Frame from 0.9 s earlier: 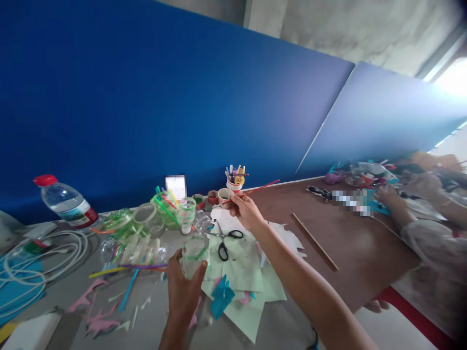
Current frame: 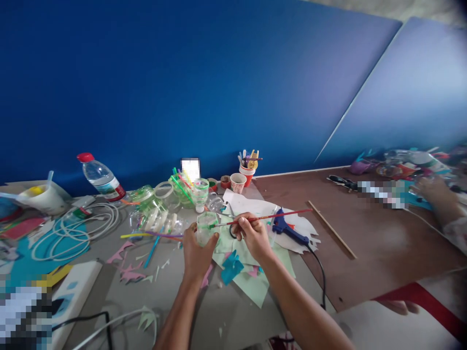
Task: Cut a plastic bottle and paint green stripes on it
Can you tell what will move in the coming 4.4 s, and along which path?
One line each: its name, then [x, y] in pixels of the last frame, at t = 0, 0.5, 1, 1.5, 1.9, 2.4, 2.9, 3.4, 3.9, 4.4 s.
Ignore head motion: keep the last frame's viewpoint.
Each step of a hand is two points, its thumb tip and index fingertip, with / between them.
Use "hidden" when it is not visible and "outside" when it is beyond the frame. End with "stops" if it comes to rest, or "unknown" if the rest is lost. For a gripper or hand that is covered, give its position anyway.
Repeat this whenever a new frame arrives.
red-handled paintbrush: [259, 218] [267, 214] [271, 224] [267, 232] [265, 233] [263, 237] [265, 243] [269, 241] [268, 222] [276, 222]
left hand: [213, 232]/[199, 223] [213, 233]/[200, 223] [213, 231]/[197, 223] [212, 232]/[197, 224] [212, 232]/[196, 224] [211, 232]/[194, 224] [209, 233]/[191, 226] [208, 233]/[189, 226] [209, 237]/[199, 220] [212, 242]/[211, 222]
right hand: [240, 217]/[236, 223] [247, 213]/[243, 219] [245, 217]/[241, 223] [237, 228]/[232, 232] [235, 227]/[231, 231] [234, 229]/[230, 231] [231, 233]/[226, 234] [237, 229]/[232, 231] [245, 222]/[241, 228] [243, 223]/[240, 232]

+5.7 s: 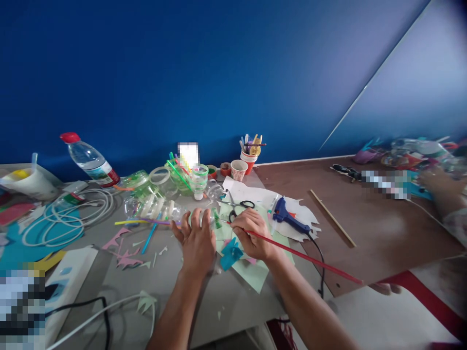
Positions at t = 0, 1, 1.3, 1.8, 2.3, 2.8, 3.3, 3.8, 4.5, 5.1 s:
red-handled paintbrush: [279, 245] [278, 200] [276, 198] [270, 197] [270, 198] [272, 202] [287, 217] [286, 221] [285, 214] [283, 199]
cut clear plastic bottle piece with green stripes: [207, 218] [212, 218] [213, 217] [217, 219] [219, 220] [208, 226] [207, 225] [209, 225] [211, 224] [203, 217]
left hand: [207, 230]/[208, 210] [210, 231]/[219, 213] [211, 231]/[220, 215] [217, 229]/[225, 218] [222, 230]/[214, 206] [190, 228]/[205, 216] [194, 228]/[204, 212] [198, 225]/[206, 213] [201, 224]/[207, 212] [200, 220]/[200, 206]
right hand: [235, 228]/[231, 232] [255, 199]/[249, 209] [260, 194]/[255, 203] [259, 193]/[257, 203] [270, 190]/[265, 200] [267, 197]/[256, 200] [257, 211]/[246, 213] [258, 213]/[246, 215] [263, 208]/[251, 211] [257, 191]/[252, 197]

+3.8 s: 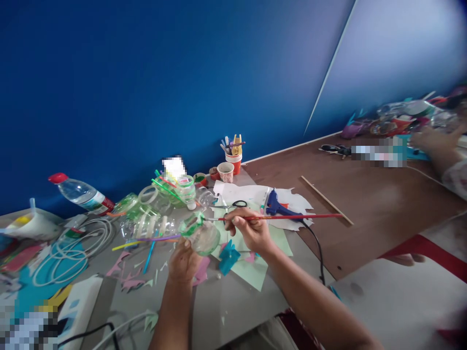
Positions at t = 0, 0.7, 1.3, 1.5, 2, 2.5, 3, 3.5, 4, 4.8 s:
red-handled paintbrush: [264, 218] [262, 211] [264, 195] [255, 177] [205, 158] [210, 153] [217, 149] [238, 190] [239, 196] [243, 192]
cut clear plastic bottle piece with green stripes: [200, 234] [201, 233] [193, 228] [193, 227] [198, 228] [200, 227] [196, 224] [196, 228] [201, 228] [203, 230]
left hand: [188, 237]/[197, 223] [190, 235]/[197, 222] [188, 231]/[189, 218] [189, 231]/[190, 216] [198, 231]/[194, 218] [199, 233]/[193, 220] [197, 230]/[191, 218] [190, 230]/[193, 215] [196, 230]/[198, 217] [195, 233]/[198, 224]
right hand: [235, 215]/[227, 219] [241, 209]/[232, 214] [237, 192]/[236, 199] [227, 178]/[226, 187] [198, 166]/[198, 169] unknown

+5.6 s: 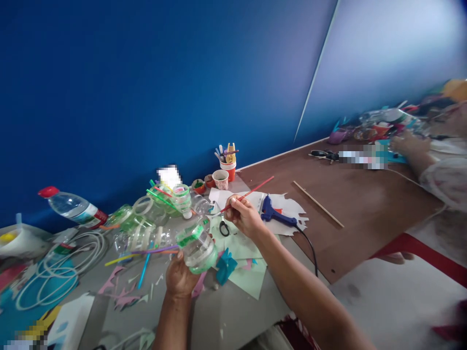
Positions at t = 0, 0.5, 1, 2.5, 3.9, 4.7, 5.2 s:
red-handled paintbrush: [241, 199] [239, 198] [240, 201] [237, 209] [240, 228] [244, 231] [245, 234]
cut clear plastic bottle piece with green stripes: [197, 247] [197, 250] [193, 236] [187, 236] [183, 237] stops
left hand: [181, 250]/[193, 231] [177, 251]/[193, 232] [196, 238]/[189, 227] [195, 237]/[176, 235] [192, 238]/[171, 236] stops
right hand: [230, 198]/[229, 207] [227, 199]/[226, 208] [229, 201]/[228, 209] [218, 213]/[217, 219] [207, 234]/[203, 239] stops

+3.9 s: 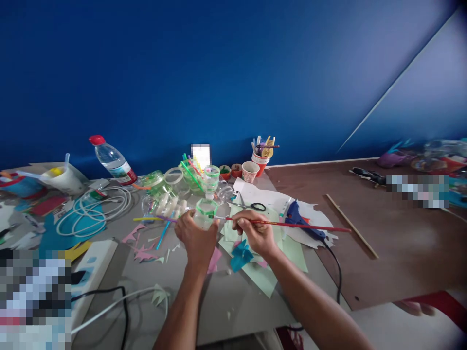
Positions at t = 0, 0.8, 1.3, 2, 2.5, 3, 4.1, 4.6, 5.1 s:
red-handled paintbrush: [277, 224] [278, 228] [280, 231] [280, 226] [274, 227] [283, 207] [286, 191] stops
cut clear plastic bottle piece with green stripes: [206, 215] [206, 214] [205, 215] [204, 214] [204, 214] [211, 213] [226, 218] stops
left hand: [213, 219]/[194, 210] [213, 218]/[194, 210] [212, 218]/[193, 210] [212, 218]/[192, 210] [213, 217]/[193, 210] [213, 223]/[205, 206] [224, 230]/[234, 213] [223, 231]/[236, 215] [224, 233]/[237, 216]
right hand: [240, 219]/[232, 222] [238, 218]/[232, 221] [237, 220]/[229, 222] [238, 217]/[231, 220] [237, 217]/[231, 220] [252, 207]/[247, 210] [264, 197]/[261, 211] [268, 194]/[265, 209] [265, 198]/[262, 212]

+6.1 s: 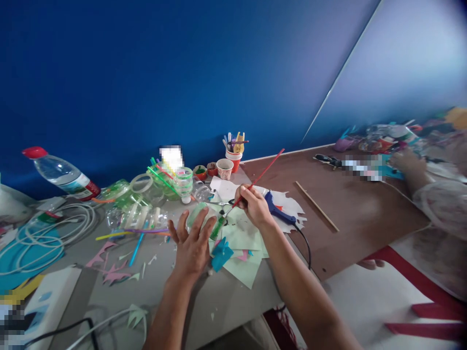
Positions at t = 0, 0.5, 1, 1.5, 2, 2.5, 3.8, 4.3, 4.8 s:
red-handled paintbrush: [251, 186] [257, 183] [256, 184] [258, 183] [255, 188] [248, 192] [252, 191] [249, 192] [246, 202]
cut clear plastic bottle piece with green stripes: [206, 222] [205, 221] [206, 221] [206, 219] [196, 219] [189, 216] [185, 217] stops
left hand: [202, 234]/[214, 220] [200, 234]/[212, 221] [202, 234]/[212, 220] [200, 234]/[211, 219] [202, 224]/[189, 210] [186, 218]/[185, 218] [185, 218]/[176, 228] [184, 217]/[175, 228] [182, 217]/[177, 220]
right hand: [241, 185]/[240, 199] [245, 184]/[244, 196] [245, 184]/[244, 197] [246, 182]/[246, 195] [245, 185]/[240, 193] [236, 196]/[235, 200] [224, 203]/[225, 210] [223, 203]/[223, 210] [221, 221]/[218, 220]

